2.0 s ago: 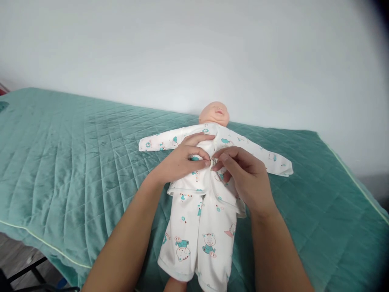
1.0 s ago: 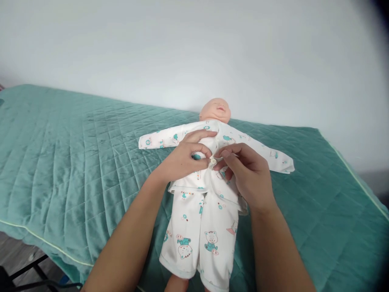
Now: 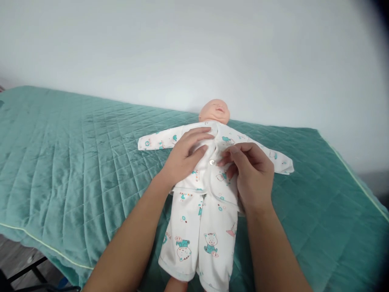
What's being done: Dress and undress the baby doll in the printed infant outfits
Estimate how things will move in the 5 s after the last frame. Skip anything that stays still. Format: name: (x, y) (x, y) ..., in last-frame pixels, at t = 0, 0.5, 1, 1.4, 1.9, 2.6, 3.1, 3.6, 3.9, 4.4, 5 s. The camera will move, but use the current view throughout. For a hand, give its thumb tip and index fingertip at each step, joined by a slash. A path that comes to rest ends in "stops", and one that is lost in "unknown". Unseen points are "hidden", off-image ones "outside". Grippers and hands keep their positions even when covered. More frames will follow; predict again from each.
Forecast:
printed baby shirt: (212, 159) (213, 158) (210, 161) (209, 160) (210, 159) (207, 157) (208, 151) (208, 153) stops
left hand: (208, 148)/(218, 139) (214, 151)/(222, 137) (213, 137)/(226, 125) (213, 138)/(223, 126) (214, 138)/(223, 126) (184, 142)/(187, 129) (142, 147)/(145, 134) (137, 139)/(141, 125) (138, 138)/(143, 125) (146, 168)/(146, 153) (159, 262)/(159, 263)
right hand: (231, 147)/(230, 154) (220, 151)/(223, 134) (214, 147)/(216, 130) (215, 139)/(214, 128) (220, 141)/(220, 130) (234, 148)/(235, 136) (275, 176)/(286, 165) (278, 177)/(287, 167) (286, 183)/(288, 170) (254, 215)/(254, 198) outside/(193, 284)

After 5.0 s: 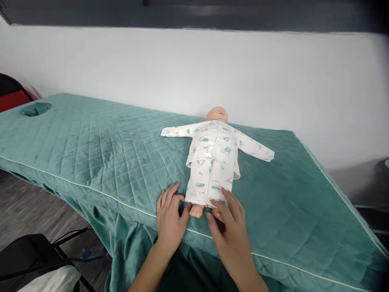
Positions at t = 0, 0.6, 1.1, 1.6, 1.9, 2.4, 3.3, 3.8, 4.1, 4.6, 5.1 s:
left hand: (186, 203)/(186, 203) (181, 210)/(183, 212) (207, 209)/(212, 200) (208, 214)/(213, 215) (204, 217)/(209, 212) (199, 209)/(193, 187) (198, 213)/(195, 205) (198, 212)/(195, 207) (197, 213)/(195, 205) (195, 216)/(195, 209) (189, 175)/(189, 169)
right hand: (212, 214)/(210, 203) (209, 213)/(204, 210) (226, 217)/(226, 207) (232, 219)/(230, 221) (232, 223)/(229, 218) (221, 222)/(230, 202) (218, 219)/(219, 204) (216, 215)/(211, 203) (218, 216)/(217, 205) (223, 222)/(222, 212) (238, 204)/(241, 194)

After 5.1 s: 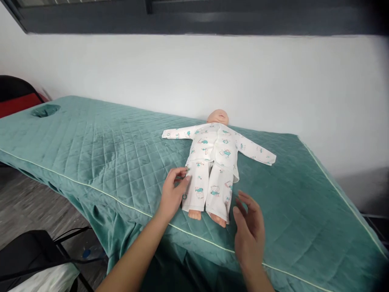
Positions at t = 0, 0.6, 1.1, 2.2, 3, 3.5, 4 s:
plain cream garment: (52, 278) (52, 278) (52, 278) (52, 278) (52, 278) (52, 278) outside
left hand: (187, 176)/(188, 170) (196, 159)/(205, 148) (200, 168)/(210, 162) (189, 160)/(192, 165) (174, 162)/(177, 170) unknown
right hand: (236, 207)/(238, 198) (234, 178)/(235, 165) (233, 179)/(235, 167) (233, 178)/(233, 176) (248, 178)/(251, 177) (244, 175)/(250, 176) (241, 178)/(246, 177)

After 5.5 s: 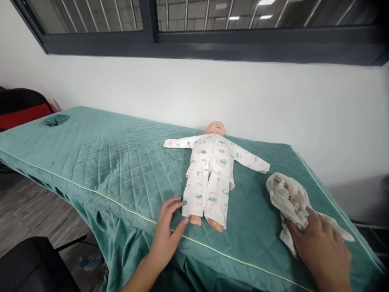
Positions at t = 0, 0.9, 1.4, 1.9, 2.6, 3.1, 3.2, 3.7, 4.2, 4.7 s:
plain cream garment: hidden (293, 209) (302, 224) stops
left hand: (183, 218)/(182, 205) (195, 221)/(195, 207) (204, 149)/(206, 144) (216, 137)/(220, 135) (218, 137)/(220, 134) (217, 137)/(221, 135) (217, 137)/(221, 135) (215, 139)/(222, 138) (215, 139)/(217, 140) (216, 144)/(220, 142)

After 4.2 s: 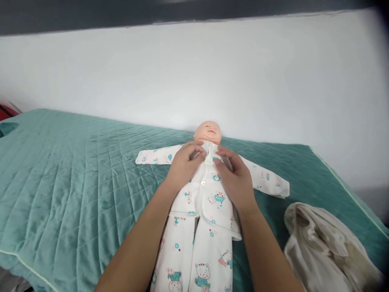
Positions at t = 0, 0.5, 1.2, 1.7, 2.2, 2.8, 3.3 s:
left hand: (204, 153)/(207, 155) (206, 162)/(211, 157) (205, 166)/(210, 164) (203, 165)/(206, 169) (204, 186)/(204, 185) stops
right hand: (217, 159)/(217, 153) (216, 171)/(211, 165) (216, 169)/(212, 166) (221, 167)/(217, 166) (210, 181)/(208, 182) (208, 185)/(207, 186) (208, 185)/(204, 186)

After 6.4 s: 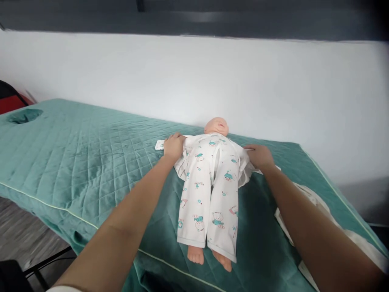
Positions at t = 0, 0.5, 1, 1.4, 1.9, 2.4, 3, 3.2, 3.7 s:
baby doll: (216, 127) (216, 127) (216, 127) (217, 127) (221, 126) (233, 124) (227, 127) (225, 128) (224, 128)
printed baby shirt: (243, 164) (183, 166) (245, 167) (184, 168) (184, 166) (190, 166) (188, 166) stops
left hand: (180, 140)/(186, 139) (187, 147)/(187, 137) (186, 148)/(187, 137) (185, 146)/(186, 137) (179, 143)/(184, 136) (175, 145)/(182, 142) (179, 145)/(179, 140) stops
right hand: (249, 151)/(242, 148) (230, 154)/(229, 145) unknown

